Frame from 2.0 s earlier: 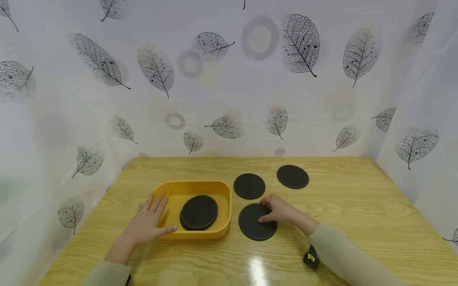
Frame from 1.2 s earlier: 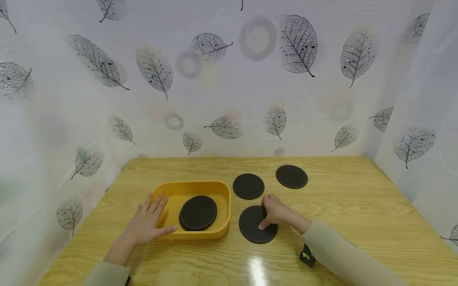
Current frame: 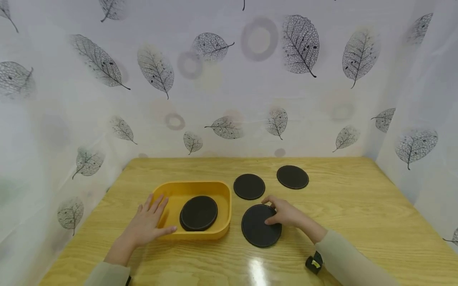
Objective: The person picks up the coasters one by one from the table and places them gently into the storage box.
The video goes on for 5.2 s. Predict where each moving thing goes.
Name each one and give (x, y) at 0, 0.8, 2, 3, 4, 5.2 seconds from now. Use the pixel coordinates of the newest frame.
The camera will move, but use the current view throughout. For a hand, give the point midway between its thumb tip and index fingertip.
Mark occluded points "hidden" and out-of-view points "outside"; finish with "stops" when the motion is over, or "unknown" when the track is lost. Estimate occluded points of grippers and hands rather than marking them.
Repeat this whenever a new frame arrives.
round black coaster: (261, 226) (260, 221) (215, 196) (202, 210) stops
right hand: (263, 213) (266, 205) (228, 184) (222, 189) (260, 186) (296, 173)

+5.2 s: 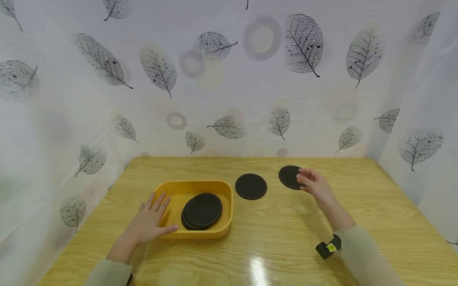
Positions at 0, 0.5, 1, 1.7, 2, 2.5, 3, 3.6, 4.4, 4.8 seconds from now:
round black coaster: (294, 177) (294, 177) (294, 177) (295, 177) (294, 181) (295, 184) (294, 182) (291, 184) (286, 185) (272, 190)
right hand: (298, 173) (306, 165) (305, 170) (301, 176) (302, 180) (303, 183) (302, 178) (302, 179) (299, 180) (283, 184)

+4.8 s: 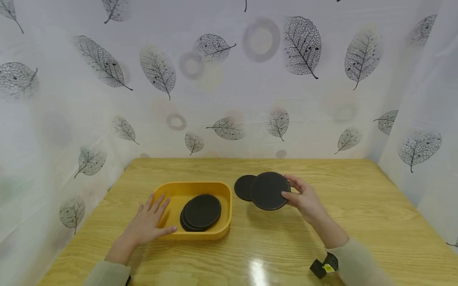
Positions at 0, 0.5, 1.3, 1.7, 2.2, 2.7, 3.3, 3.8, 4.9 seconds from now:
round black coaster: (270, 191) (239, 193) (205, 203) (202, 202) (193, 210) stops
right hand: (282, 185) (251, 186) (215, 193) (211, 192) (214, 190) (227, 186) (245, 179) (256, 174) (257, 182)

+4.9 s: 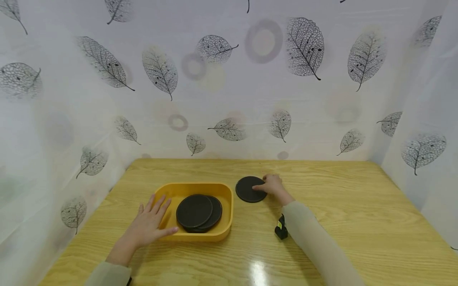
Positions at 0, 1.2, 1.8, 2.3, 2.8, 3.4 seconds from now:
round black coaster: (251, 189) (252, 196) (255, 196) (258, 189) (235, 189) (205, 195)
right hand: (259, 183) (260, 191) (265, 188) (270, 183) (248, 182) (215, 186)

